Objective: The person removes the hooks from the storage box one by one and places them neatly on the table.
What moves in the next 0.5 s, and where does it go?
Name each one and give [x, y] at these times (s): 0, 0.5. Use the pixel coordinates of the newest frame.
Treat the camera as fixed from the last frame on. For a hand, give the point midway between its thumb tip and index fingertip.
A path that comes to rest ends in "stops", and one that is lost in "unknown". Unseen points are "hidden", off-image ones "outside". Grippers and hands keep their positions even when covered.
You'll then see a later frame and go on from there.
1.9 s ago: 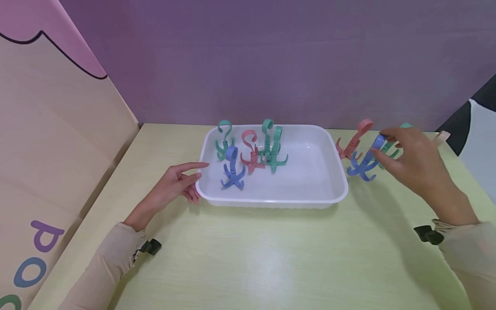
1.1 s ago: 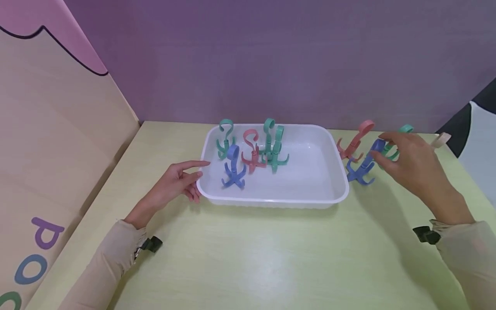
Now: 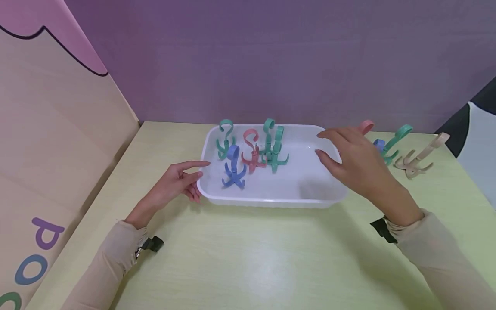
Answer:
right hand: [325, 147] [289, 153]

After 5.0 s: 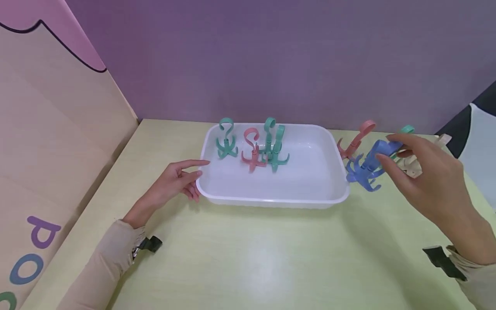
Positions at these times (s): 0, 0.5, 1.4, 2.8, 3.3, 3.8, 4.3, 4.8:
blue plastic hook: [375, 164] [403, 164] [397, 168] stops
right hand: [386, 149] [415, 148] [411, 153] [383, 150] [329, 143] [308, 132] [295, 135] [287, 141]

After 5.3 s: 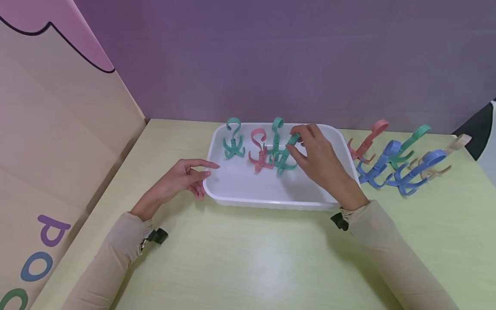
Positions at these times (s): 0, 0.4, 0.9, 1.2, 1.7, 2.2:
green plastic hook: [286, 154] [286, 154] [287, 154] [291, 152] [304, 149] [322, 149]
right hand: [298, 143] [297, 143] [298, 142] [302, 140] [316, 136] [335, 134]

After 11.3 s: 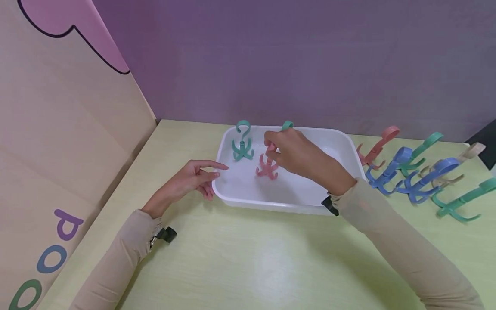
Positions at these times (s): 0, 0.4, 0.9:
pink plastic hook: [270, 160] [273, 161] [280, 161]
right hand: [277, 152] [281, 154] [288, 154]

